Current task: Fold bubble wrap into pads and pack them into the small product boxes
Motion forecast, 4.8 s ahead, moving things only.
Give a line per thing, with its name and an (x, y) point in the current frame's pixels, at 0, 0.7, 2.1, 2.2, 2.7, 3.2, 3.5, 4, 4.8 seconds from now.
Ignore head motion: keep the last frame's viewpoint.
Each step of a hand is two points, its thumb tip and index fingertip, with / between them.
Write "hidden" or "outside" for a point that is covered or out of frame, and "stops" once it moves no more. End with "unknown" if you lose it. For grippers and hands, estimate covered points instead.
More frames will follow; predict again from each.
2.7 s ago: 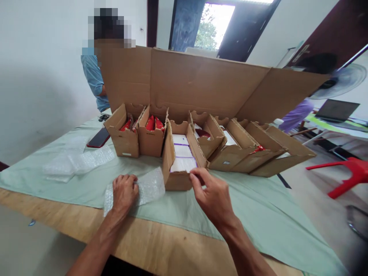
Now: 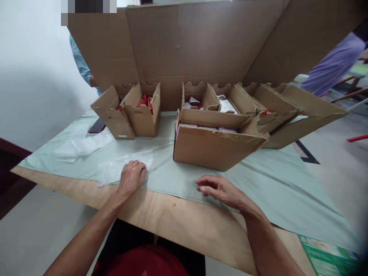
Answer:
clear bubble wrap sheet: (125, 167) (178, 195) (172, 191) (173, 191) (170, 193) (169, 192) (169, 192) (167, 191) (167, 186)
left hand: (142, 169)/(145, 172) (177, 169)/(174, 173) (170, 199)/(171, 180) (165, 200)/(166, 180) (172, 186)/(172, 169) (164, 195)/(164, 176) (155, 194)/(155, 176) (152, 203)/(157, 190) (143, 186)/(145, 189)
right hand: (198, 187)/(195, 186) (192, 204)/(199, 209) (178, 188)/(175, 175) (183, 188)/(184, 174) (175, 180)/(173, 169) (181, 187)/(181, 174) (191, 192)/(189, 179) (197, 210)/(190, 207) (199, 195)/(199, 202)

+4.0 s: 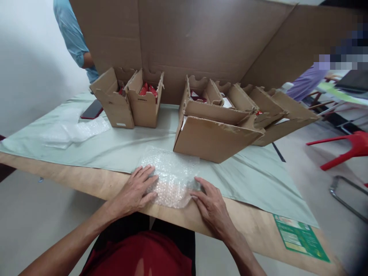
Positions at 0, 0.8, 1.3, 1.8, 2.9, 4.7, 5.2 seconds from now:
clear bubble wrap sheet: (170, 179) (173, 174) (174, 170) (175, 171) (178, 183) (218, 123) (215, 124)
left hand: (154, 190)/(158, 179) (147, 173)/(148, 176) (150, 159)/(149, 157) (152, 161)/(149, 163) (150, 172)/(154, 174) (189, 112)/(192, 111) (197, 140)/(184, 115)
right hand: (196, 196)/(189, 193) (201, 183)/(199, 188) (199, 171)/(199, 170) (199, 172)/(198, 173) (205, 189)/(199, 187) (267, 124)/(259, 124) (241, 140)/(237, 136)

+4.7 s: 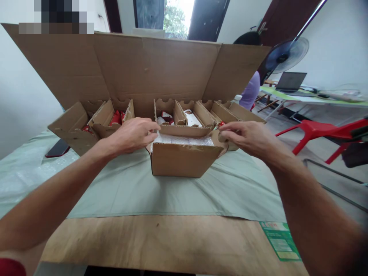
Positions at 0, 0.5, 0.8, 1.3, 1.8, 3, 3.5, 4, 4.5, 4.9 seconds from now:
cardboard box of white and purple cartons: (184, 153) (184, 155) (149, 176) (147, 181) (147, 175) (137, 155) (137, 150) (143, 125) (142, 120) (142, 120)
clear bubble wrap sheet: (184, 141) (182, 142) (148, 166) (148, 171) (145, 168) (139, 149) (139, 143) (144, 114) stops
left hand: (153, 137)/(158, 135) (166, 163)/(152, 139) (127, 190)/(105, 160) (121, 200)/(96, 165) (132, 209)/(103, 180) (157, 217)/(145, 190) (155, 206)/(149, 180) (157, 159)/(157, 147) (120, 179)/(121, 172) (117, 178)/(118, 171)
right hand: (223, 136)/(218, 137) (204, 156)/(204, 150) (175, 186)/(184, 161) (175, 190)/(188, 162) (185, 170)/(183, 156) (157, 150)/(153, 147) (158, 150)/(154, 147) (162, 149)/(158, 148) (154, 153)/(153, 153) (121, 133)/(120, 121)

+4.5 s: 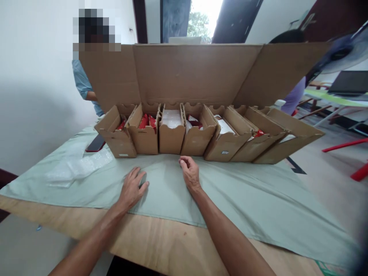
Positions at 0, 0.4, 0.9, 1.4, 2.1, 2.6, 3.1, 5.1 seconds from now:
cardboard box of red packets: (145, 130) (142, 129) (138, 151) (192, 191) (200, 177) (213, 158) stops
clear bubble wrap sheet: (89, 164) (89, 164) (89, 164) (89, 164) (89, 164) (89, 164) (89, 164) (119, 178)
left hand: (145, 181)/(146, 174) (143, 179)/(144, 173) (121, 167)/(118, 159) (142, 183)/(148, 175) (161, 196)/(162, 177) (173, 180)/(174, 163) (133, 188)/(136, 179) (128, 188)/(129, 189)
right hand: (181, 159)/(179, 158) (152, 137)/(151, 125) (155, 161)/(151, 162) (248, 220)/(242, 195) (218, 208)/(219, 204) (222, 190)/(223, 182) (221, 188)/(222, 187) (229, 201)/(226, 198)

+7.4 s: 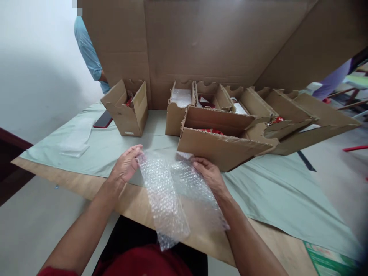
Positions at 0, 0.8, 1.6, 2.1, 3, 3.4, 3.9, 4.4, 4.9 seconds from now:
clear bubble wrap sheet: (178, 193) (165, 197) (170, 202) (172, 203) (177, 199) (175, 200) (177, 198) (181, 192) (180, 191)
left hand: (142, 147)/(140, 147) (139, 179)/(146, 174) (148, 222)/(156, 215) (163, 187)/(164, 171) (154, 174)/(154, 161) (155, 207)/(160, 184) (148, 224)/(157, 188) (150, 176)/(150, 179) (151, 183)/(153, 163)
right hand: (192, 162)/(190, 163) (184, 180)/(181, 178) (183, 168)/(180, 163) (168, 192)/(167, 175) (193, 212)/(192, 194) (188, 224)/(182, 216) (190, 220)/(185, 223) (213, 246)/(202, 204) (207, 212)/(201, 210)

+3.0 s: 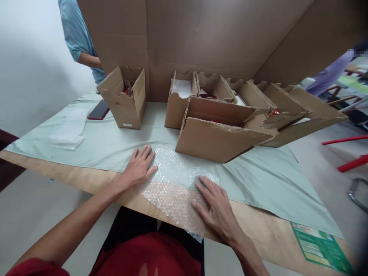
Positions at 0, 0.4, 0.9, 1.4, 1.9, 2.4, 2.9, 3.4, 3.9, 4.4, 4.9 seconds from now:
clear bubble wrap sheet: (178, 189) (177, 190) (179, 188) (183, 182) (182, 181) (181, 180) (180, 179) (175, 185) (169, 186) (168, 170) (165, 169)
left hand: (154, 166)/(154, 154) (157, 197)/(161, 175) (151, 213)/(158, 179) (152, 168)/(152, 170) (153, 174)/(154, 155) (153, 162)/(154, 156) (150, 163)/(148, 161) (155, 146)/(156, 146) (161, 207)/(168, 189) (159, 187)/(161, 190) (157, 189)/(162, 177)
right hand: (194, 200)/(192, 184) (190, 212)/(184, 205) (193, 208)/(188, 210) (216, 230)/(203, 192) (208, 199)/(202, 198) (208, 193)/(204, 194) (207, 187)/(209, 183) (189, 207)/(190, 185) (182, 207)/(175, 208) (186, 187)/(191, 169) (176, 178)/(175, 165)

